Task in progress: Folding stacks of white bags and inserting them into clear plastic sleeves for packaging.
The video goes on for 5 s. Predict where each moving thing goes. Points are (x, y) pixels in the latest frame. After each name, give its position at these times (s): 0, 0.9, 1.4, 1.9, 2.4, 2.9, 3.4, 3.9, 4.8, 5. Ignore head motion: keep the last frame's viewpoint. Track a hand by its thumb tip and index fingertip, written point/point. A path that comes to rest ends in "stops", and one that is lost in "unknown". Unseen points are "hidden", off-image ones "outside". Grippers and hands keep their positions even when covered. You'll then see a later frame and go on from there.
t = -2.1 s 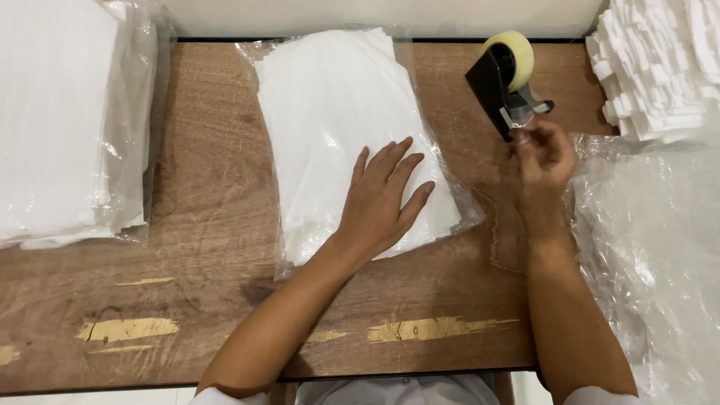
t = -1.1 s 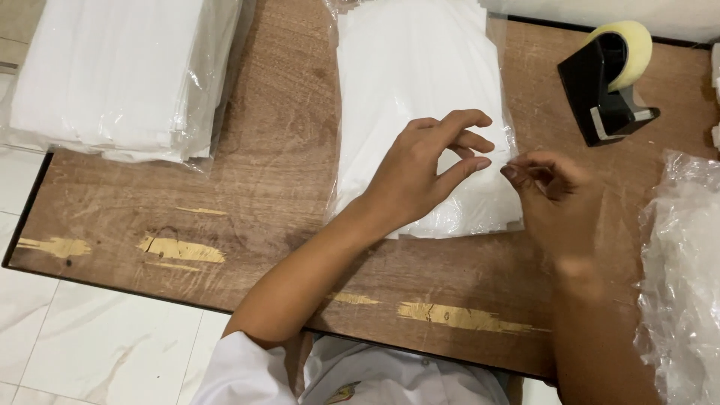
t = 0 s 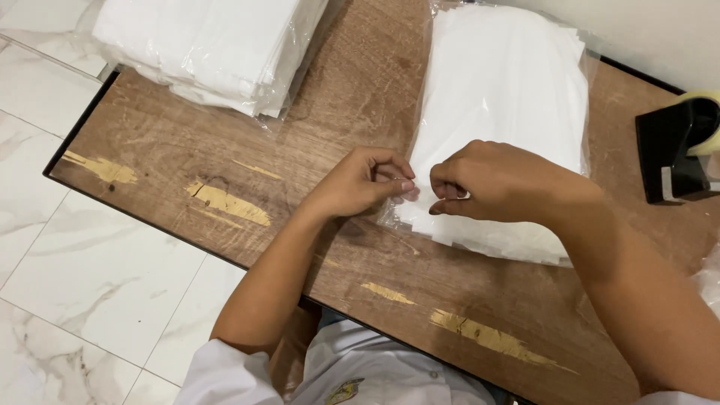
pack of white bags in clear plastic sleeve: (504, 129) (498, 125) (501, 123) (497, 132) (495, 135) (495, 131) (493, 131) (513, 141) (481, 207) (489, 198)
small strip of clear tape: (433, 200) (415, 162) (404, 164) (410, 159) hidden hidden hidden hidden hidden hidden
left hand: (412, 188)/(416, 174) (404, 175)/(405, 155) (399, 174)/(397, 162) (399, 180)/(396, 165) (410, 171)/(403, 161) (420, 172)/(407, 150) (420, 171)/(408, 148) (409, 151)/(443, 133) (449, 85)/(426, 96) (496, 77)/(454, 85)
right hand: (444, 205)/(462, 206) (425, 168)/(424, 150) (418, 165)/(433, 122) (424, 154)/(446, 117) (599, 193)/(595, 182) (549, 260)/(565, 222) (538, 278)/(552, 213) (612, 261)/(624, 205) (586, 143)/(633, 108) (589, 128)/(643, 95)

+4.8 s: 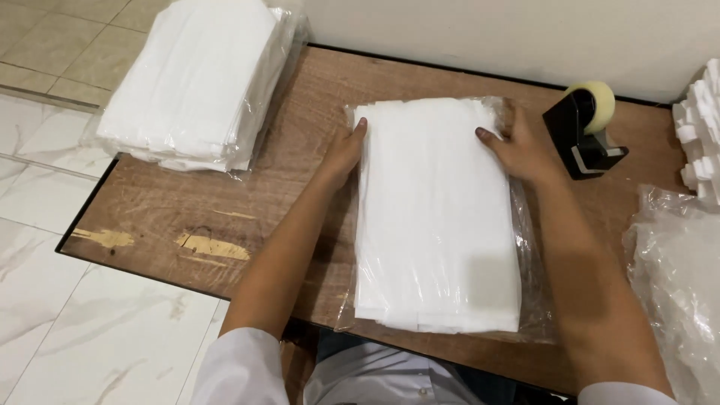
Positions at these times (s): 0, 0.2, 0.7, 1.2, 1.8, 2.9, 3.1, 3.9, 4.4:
pack of white bags in clear plastic sleeve: (435, 211) (438, 201) (432, 211) (431, 207) (434, 206) (432, 199) stops
left hand: (368, 115)/(361, 129) (393, 100)/(377, 116) (396, 102)/(375, 91) (429, 104)/(418, 104) (434, 108)/(417, 107) (432, 106)/(412, 102) (417, 112)/(407, 102) (352, 102)/(354, 96) (343, 101)/(352, 97)
right hand: (478, 133)/(507, 103) (476, 122)/(510, 92) (442, 111)/(449, 92) (427, 116)/(426, 101) (432, 126)/(428, 103) (432, 121)/(439, 101) (433, 119)/(446, 102) (459, 118)/(464, 108) (472, 112)/(470, 108)

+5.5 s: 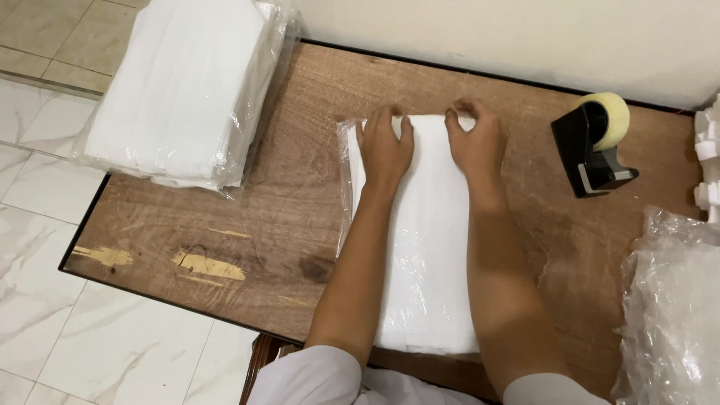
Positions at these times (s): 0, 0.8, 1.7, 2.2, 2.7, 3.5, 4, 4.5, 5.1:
pack of white bags in clear plastic sleeve: (425, 231) (427, 222) (427, 226) (426, 238) (423, 247) (269, 129) (166, 72) (175, 62) (183, 68)
left hand: (405, 121)/(400, 112) (353, 125)/(357, 114) (338, 122)/(336, 119) (337, 200)/(331, 189) (355, 241)/(343, 219) (103, 302)/(126, 236) (76, 133)/(25, 138) (83, 142)/(52, 146) (205, 158)/(191, 149)
right hand: (453, 112)/(457, 104) (492, 123)/(492, 117) (512, 119)/(509, 122) (494, 186)/(500, 186) (467, 239)/(488, 222) (322, 167)/(338, 135) (163, 73)/(214, 42) (190, 78)/(241, 51) (292, 146)/(306, 101)

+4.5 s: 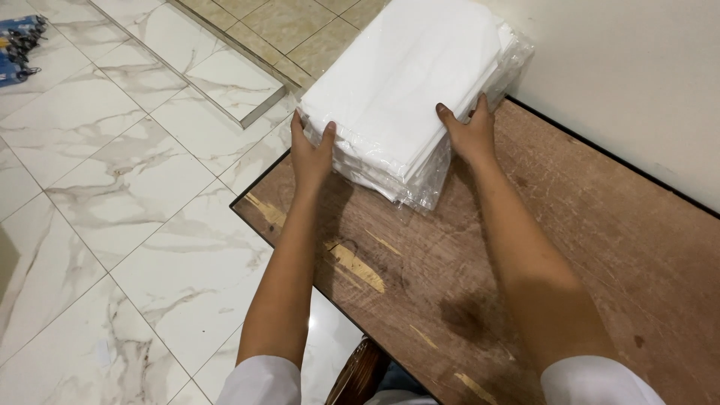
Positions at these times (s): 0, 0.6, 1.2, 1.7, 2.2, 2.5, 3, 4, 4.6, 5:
bunch of folded white bags: hidden hidden hidden hidden outside outside outside (693, 302) outside outside
left hand: (330, 122)/(296, 113) (457, 187)/(457, 176) (682, 404)/(677, 372) outside outside outside outside (563, 225)/(564, 187) (606, 242)/(610, 193) outside
right hand: (439, 104)/(482, 96) (515, 203)/(544, 167) (614, 380)/(630, 343) outside outside outside outside outside (704, 401)/(701, 366) outside

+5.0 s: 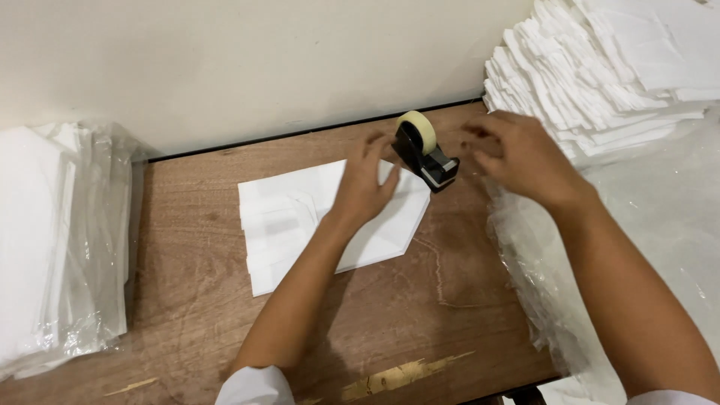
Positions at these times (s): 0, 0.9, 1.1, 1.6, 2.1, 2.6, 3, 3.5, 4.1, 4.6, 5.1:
bunch of folded white bags: (655, 43) (678, 51) (629, 84) (499, 116) (332, 156) (320, 220) (321, 220) (334, 221) stops
bunch of folded white bags: hidden hidden hidden hidden hidden hidden hidden hidden (683, 32) (663, 58) (560, 105)
left hand: (396, 167)/(391, 139) (551, 125)/(543, 110) (519, 101)/(502, 88) (420, 124)/(435, 61) (242, 165)/(221, 118) (256, 245)/(231, 226) (256, 243)/(238, 230) (359, 184)/(351, 165) (598, 128)/(606, 108) (584, 91)/(559, 88) (457, 125)/(449, 79)
right hand: (470, 152)/(463, 132) (606, 110)/(601, 93) (541, 158)/(534, 145) (576, 121)/(625, 61) (455, 138)/(471, 92) (384, 187)/(382, 171) (385, 196)/(382, 179) (443, 159)/(435, 139) (630, 99)/(644, 72) (584, 125)/(583, 115) (588, 148)/(616, 119)

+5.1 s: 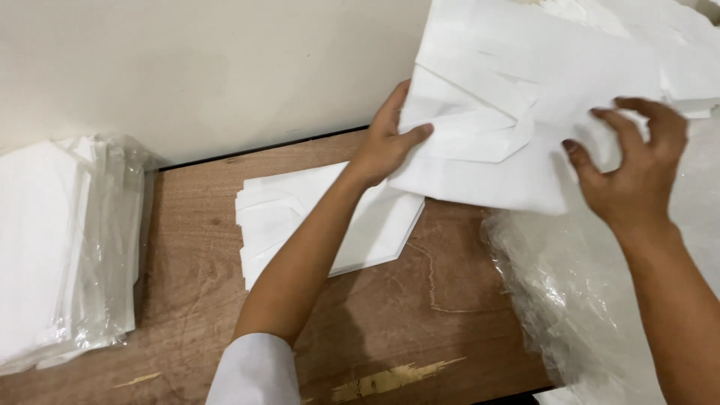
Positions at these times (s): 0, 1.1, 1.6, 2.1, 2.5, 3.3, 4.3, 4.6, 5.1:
bunch of folded white bags: (523, 104) (293, 228) (293, 227) (316, 224) (316, 224) (316, 224) hidden hidden hidden
bunch of folded white bags: hidden hidden hidden (646, 35) (669, 52) (417, 94) (319, 220) stops
left hand: (432, 127)/(425, 82) (244, 249)/(223, 231) (260, 238)/(253, 222) (512, 155)/(522, 132) (567, 129)/(574, 97) (323, 101)/(334, 64) (283, 251)/(251, 227) (280, 250)/(252, 228) (287, 249)/(252, 219)
right hand: (566, 146)/(591, 117) (365, 235)/(366, 198) (376, 223)/(376, 191) (601, 94)/(618, 63) (600, 126)/(605, 98) (468, 184)/(454, 182) (374, 263)/(364, 233) (374, 263)/(365, 228) (372, 265)/(363, 223)

